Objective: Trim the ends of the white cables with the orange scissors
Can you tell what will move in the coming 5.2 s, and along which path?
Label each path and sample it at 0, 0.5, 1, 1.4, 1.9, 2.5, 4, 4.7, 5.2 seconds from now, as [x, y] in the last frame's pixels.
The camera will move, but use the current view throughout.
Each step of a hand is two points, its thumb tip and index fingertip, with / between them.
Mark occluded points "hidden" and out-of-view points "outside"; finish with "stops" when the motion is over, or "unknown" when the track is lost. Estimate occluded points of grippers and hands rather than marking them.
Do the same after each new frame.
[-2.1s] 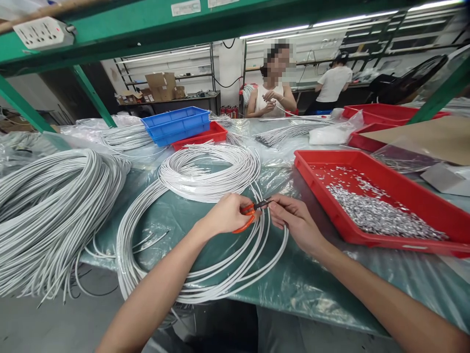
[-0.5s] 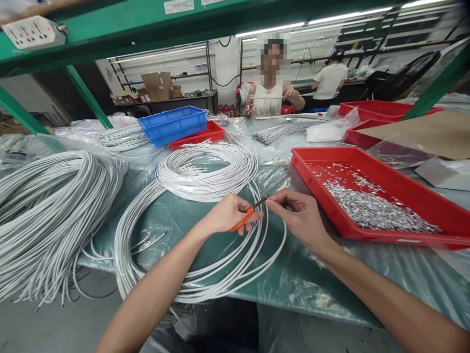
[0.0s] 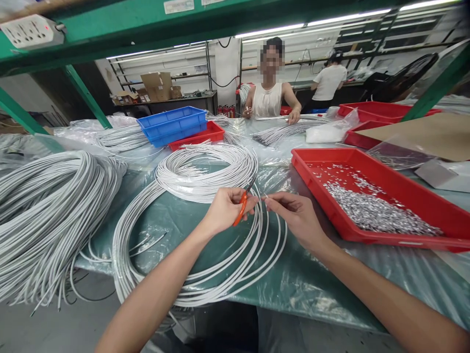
orange-handled scissors: [243, 203] [246, 204] [249, 201] [250, 202] [249, 202] [249, 202] [239, 199] [236, 201] [235, 197]
white cable: [271, 263] [270, 264] [269, 265] [271, 267] [274, 270] [274, 271] [276, 273] [275, 272] [269, 270]
left hand: [265, 200]/[253, 207] [268, 205]/[259, 206] [264, 209]/[257, 207] [261, 210]/[257, 208] [266, 209]/[263, 205] [268, 214]/[264, 208] [240, 205]/[240, 210] [234, 203]/[234, 209] [235, 196]/[232, 204]
right hand: [265, 199]/[264, 203] [260, 206]/[260, 211] [261, 205]/[261, 208] [261, 204]/[263, 219] [260, 202]/[262, 218] [261, 203]/[264, 221] [264, 200]/[260, 189] [267, 192]/[265, 193] [323, 201]/[321, 205]

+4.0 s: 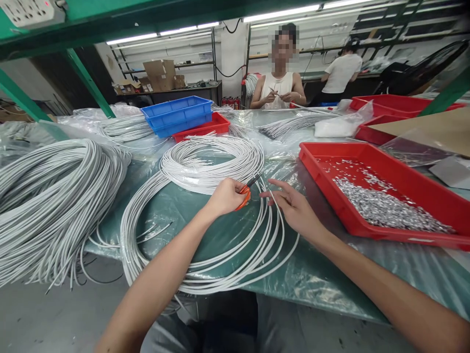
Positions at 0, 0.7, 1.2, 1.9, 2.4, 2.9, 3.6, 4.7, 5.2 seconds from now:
orange-handled scissors: [245, 191] [242, 193] [241, 189] [286, 249] [281, 245] [279, 241] [267, 219] [261, 201] [277, 228]
white cable: [281, 264] [281, 263] [278, 259] [295, 284] hidden hidden hidden hidden hidden
white cable: hidden hidden hidden hidden hidden hidden [259, 253] [262, 254] [285, 321]
left hand: [246, 197]/[245, 202] [240, 195]/[240, 201] [241, 188]/[238, 196] [297, 267]/[271, 248] [275, 250]/[269, 247] [278, 248]/[268, 244] [275, 222]/[255, 219] [282, 206]/[265, 209] [292, 242]/[269, 229]
right hand: [271, 193]/[267, 182] [275, 184]/[273, 186] [341, 191]/[336, 196] [380, 254]/[379, 256] unknown

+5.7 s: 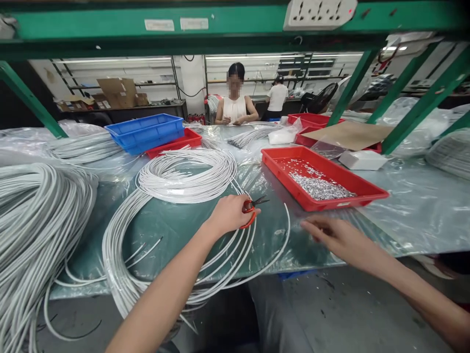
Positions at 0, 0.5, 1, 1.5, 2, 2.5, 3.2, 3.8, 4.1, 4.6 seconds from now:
orange-handled scissors: [250, 208] [235, 190] [229, 189] [236, 197] [238, 199] stops
white cable: [272, 262] [259, 265] [262, 240] [267, 238] [268, 242] [267, 239] [268, 241] stops
left hand: [260, 210]/[246, 212] [241, 187]/[227, 195] [241, 188]/[225, 195] [248, 201]/[228, 202] [251, 203]/[228, 205] [253, 204]/[233, 209] [253, 203]/[231, 210] [257, 201]/[240, 211] [255, 200]/[239, 210] [253, 203]/[232, 208]
right hand: [299, 226]/[304, 233] [252, 182]/[250, 189] [253, 181]/[251, 188] [254, 183]/[250, 190] [252, 185]/[256, 199] [252, 187]/[257, 201] [252, 186]/[252, 199] [253, 186]/[251, 194] [251, 185]/[251, 195] [252, 187]/[255, 198]

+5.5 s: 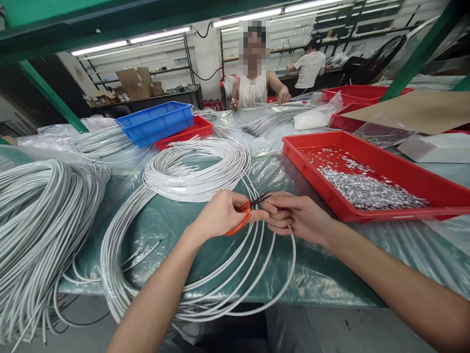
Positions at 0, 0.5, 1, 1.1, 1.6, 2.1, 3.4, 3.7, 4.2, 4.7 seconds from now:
orange-handled scissors: [245, 210] [244, 208] [245, 208] [246, 208] [244, 207] [244, 208] [245, 199] [243, 198] [240, 199] [236, 200]
left hand: [266, 217]/[239, 220] [266, 213]/[240, 221] [268, 213]/[244, 222] [267, 213]/[244, 222] [267, 212]/[241, 221] [266, 213]/[242, 223] [265, 206]/[258, 205] [265, 206]/[259, 206] [264, 205]/[255, 207] [259, 200]/[250, 211]
right hand: [265, 200]/[278, 213] [261, 198]/[261, 212] [261, 198]/[259, 203] [260, 198]/[260, 204] [262, 193]/[260, 205] [261, 196]/[265, 204] [257, 204]/[265, 219] [259, 202]/[264, 218] [258, 203]/[259, 219] [257, 203]/[258, 218]

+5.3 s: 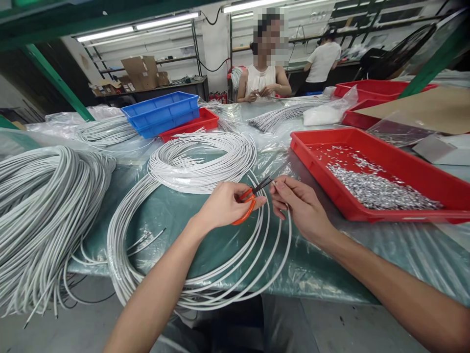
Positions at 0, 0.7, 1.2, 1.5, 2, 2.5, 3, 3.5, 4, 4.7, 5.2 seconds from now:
orange-handled scissors: [249, 197] [249, 200] [249, 200] [250, 201] [249, 199] [249, 202] [249, 202] [252, 204] [240, 190] [239, 192] [239, 195]
left hand: [266, 203]/[237, 204] [268, 208]/[243, 215] [267, 207]/[243, 215] [271, 207]/[248, 216] [267, 204]/[247, 213] [267, 209]/[248, 216] [269, 206]/[247, 217] [275, 206]/[253, 220] [260, 187]/[252, 194] [267, 190]/[253, 206] [265, 204]/[255, 210]
right hand: [273, 182]/[272, 194] [270, 185]/[271, 200] [267, 185]/[267, 195] [267, 185]/[268, 192] [267, 182]/[263, 193] [267, 189]/[262, 201] [265, 189]/[268, 201] [270, 189]/[267, 192] [266, 189]/[263, 194] [264, 199]/[262, 203] [261, 203]/[259, 210]

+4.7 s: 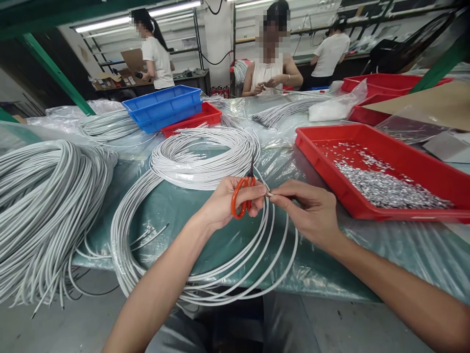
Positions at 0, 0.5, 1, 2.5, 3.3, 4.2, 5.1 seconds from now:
orange-handled scissors: [245, 188] [245, 191] [251, 205] [251, 198] [252, 191] [251, 188] [245, 191]
left hand: [275, 187]/[260, 203] [272, 200]/[261, 207] [265, 219]/[264, 220] [267, 210]/[262, 209] [268, 198]/[259, 200] [264, 196]/[249, 197] [271, 188]/[256, 201]
right hand: [270, 195]/[268, 200] [267, 200]/[264, 207] [266, 211]/[267, 222] [268, 204]/[269, 209] [265, 190]/[268, 210] [264, 190]/[266, 211] [267, 191]/[265, 203]

